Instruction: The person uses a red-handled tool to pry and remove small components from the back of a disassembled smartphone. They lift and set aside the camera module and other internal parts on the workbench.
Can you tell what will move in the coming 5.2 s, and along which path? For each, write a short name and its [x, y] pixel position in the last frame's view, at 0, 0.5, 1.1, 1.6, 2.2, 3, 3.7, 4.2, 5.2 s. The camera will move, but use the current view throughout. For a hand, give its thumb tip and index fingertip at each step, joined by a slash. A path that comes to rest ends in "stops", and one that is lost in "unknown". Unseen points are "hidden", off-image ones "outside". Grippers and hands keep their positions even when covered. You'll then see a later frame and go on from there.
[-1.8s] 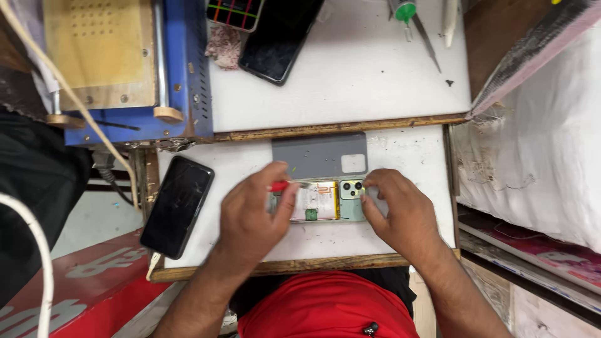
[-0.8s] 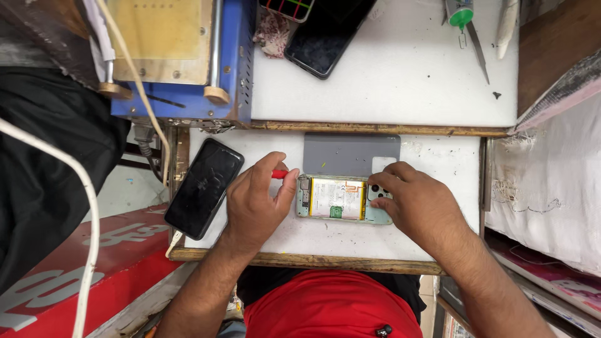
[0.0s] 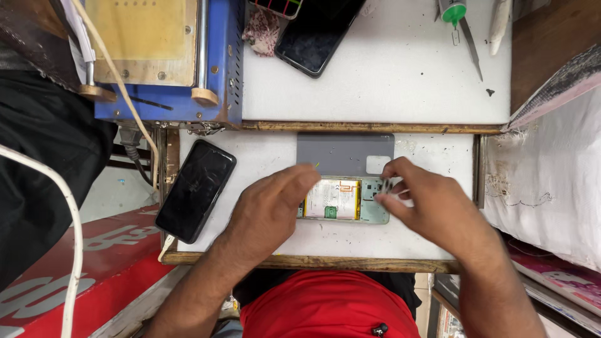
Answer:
red-handled screwdriver: hidden hidden hidden [302, 166] [254, 162] [274, 169] hidden hidden [283, 163]
pale green camera lens cover: [386, 187] [379, 170] [369, 148] stops
left hand: [302, 179]/[305, 167] [305, 177]/[305, 160] [306, 172]/[312, 159] [309, 171]/[304, 148] [270, 161]/[248, 144] [290, 169]/[269, 154] [310, 181]/[313, 167] [310, 170]/[314, 159] [302, 166]/[284, 147]
right hand: [379, 198]/[386, 175] [367, 168]/[365, 143] [322, 173]/[326, 165] [326, 180]/[324, 169] [320, 172]/[318, 163] [335, 164]/[339, 158] [372, 152]/[371, 132] [330, 171]/[335, 165] [315, 174]/[318, 167]

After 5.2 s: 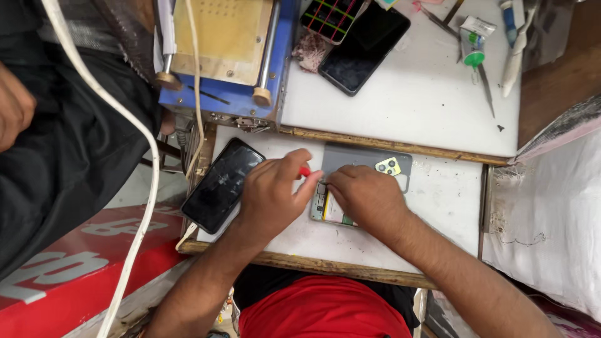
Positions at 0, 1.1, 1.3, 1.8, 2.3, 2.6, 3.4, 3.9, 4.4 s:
red-handled screwdriver: [305, 172] [357, 188] hidden hidden hidden hidden hidden hidden hidden
left hand: [321, 177]/[309, 156] [365, 193]/[368, 169] [372, 200]/[385, 190] [382, 198]/[397, 180] [391, 194]/[390, 172] [390, 199]/[410, 189] [394, 197]/[417, 185] [403, 194]/[398, 178] [400, 192]/[401, 177]
right hand: [330, 188]/[333, 181] [406, 207]/[407, 198] [403, 208]/[403, 199] [397, 210]/[396, 199] [394, 206]/[393, 197] [397, 209]/[399, 199] [392, 211]/[398, 199] stops

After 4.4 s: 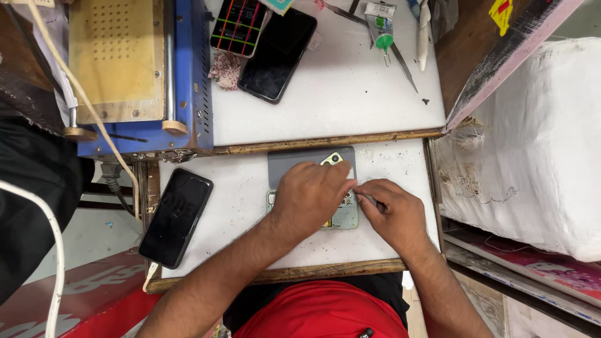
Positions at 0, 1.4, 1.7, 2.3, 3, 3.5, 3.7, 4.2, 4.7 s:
red-handled screwdriver: hidden [329, 185] [307, 181] [318, 208] [320, 209] [321, 210] [303, 205] [276, 202] [277, 202]
left hand: [355, 185]/[351, 170] [344, 184]/[336, 167] [322, 183]/[309, 168] [326, 211]/[322, 192] [334, 226]/[345, 215] [337, 214]/[325, 196] [320, 207]/[306, 190] [295, 201]/[276, 188] [296, 202]/[276, 186]
right hand: [360, 199]/[361, 190] [347, 196]/[349, 188] [341, 196]/[342, 184] [374, 164]/[383, 167] [365, 206]/[365, 198] [343, 220]/[342, 207] [343, 220]/[338, 213] [343, 223]/[343, 219] [348, 220]/[344, 216]

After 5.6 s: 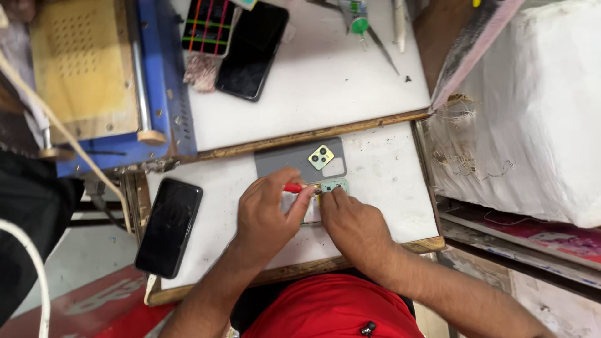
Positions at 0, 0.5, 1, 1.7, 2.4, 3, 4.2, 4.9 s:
red-handled screwdriver: [294, 189] [271, 189] [265, 191] [323, 194] hidden hidden hidden [326, 190]
left hand: [311, 189]/[294, 171] [291, 188]/[269, 172] [284, 190]/[262, 175] [333, 198]/[327, 173] [341, 214]/[357, 201] [351, 202]/[354, 194] [347, 197]/[362, 191] [343, 193]/[331, 173]
right hand: [336, 215]/[333, 206] [347, 220]/[343, 211] [342, 213]/[340, 207] [368, 169]/[367, 164] [368, 182]/[361, 181] [352, 209]/[354, 197] [359, 207]/[357, 191] [354, 201]/[353, 191]

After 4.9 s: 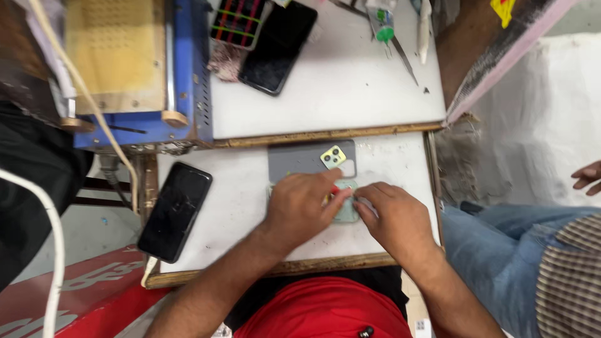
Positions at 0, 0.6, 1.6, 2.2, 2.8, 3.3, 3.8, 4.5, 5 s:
red-handled screwdriver: [334, 191] [262, 181] [314, 190] [346, 185] hidden hidden hidden [328, 182] [286, 186]
left hand: [350, 195]/[341, 174] [283, 182]/[259, 163] [325, 195]/[318, 171] [354, 189]/[351, 167] [348, 192]/[355, 173] [367, 191]/[368, 182] [356, 193]/[368, 182] [343, 188]/[333, 163] [307, 189]/[287, 169]
right hand: [358, 205]/[358, 195] [357, 205]/[363, 199] [327, 171]/[328, 162] [369, 176]/[367, 168] [365, 189]/[364, 181] [361, 201]/[364, 187] [363, 201]/[371, 193] [357, 198]/[361, 194] [367, 191]/[373, 188]

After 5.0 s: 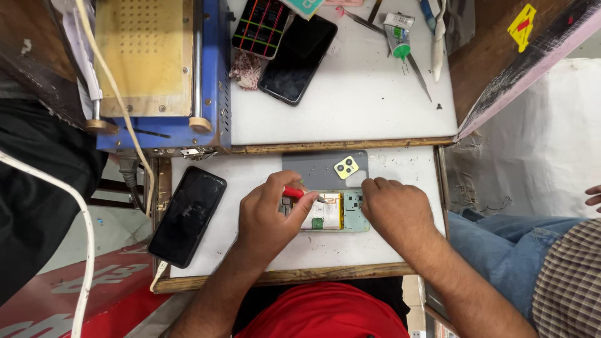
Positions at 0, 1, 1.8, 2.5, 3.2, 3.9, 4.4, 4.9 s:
red-handled screwdriver: [295, 193] [344, 207] hidden hidden hidden [286, 199] [266, 207] [273, 207]
left hand: [315, 196]/[297, 176] [358, 214]/[350, 186] [371, 210]/[380, 204] [369, 209]/[383, 200] [374, 205]/[379, 195] [304, 202]/[290, 184] [282, 209]/[263, 192] [288, 209]/[271, 190]
right hand: [371, 201]/[377, 198] [379, 201]/[371, 194] [373, 212]/[373, 201] [368, 220]/[369, 205] [371, 215]/[370, 206] [371, 213]/[371, 212] [376, 208]/[381, 203] [334, 180]/[332, 172]

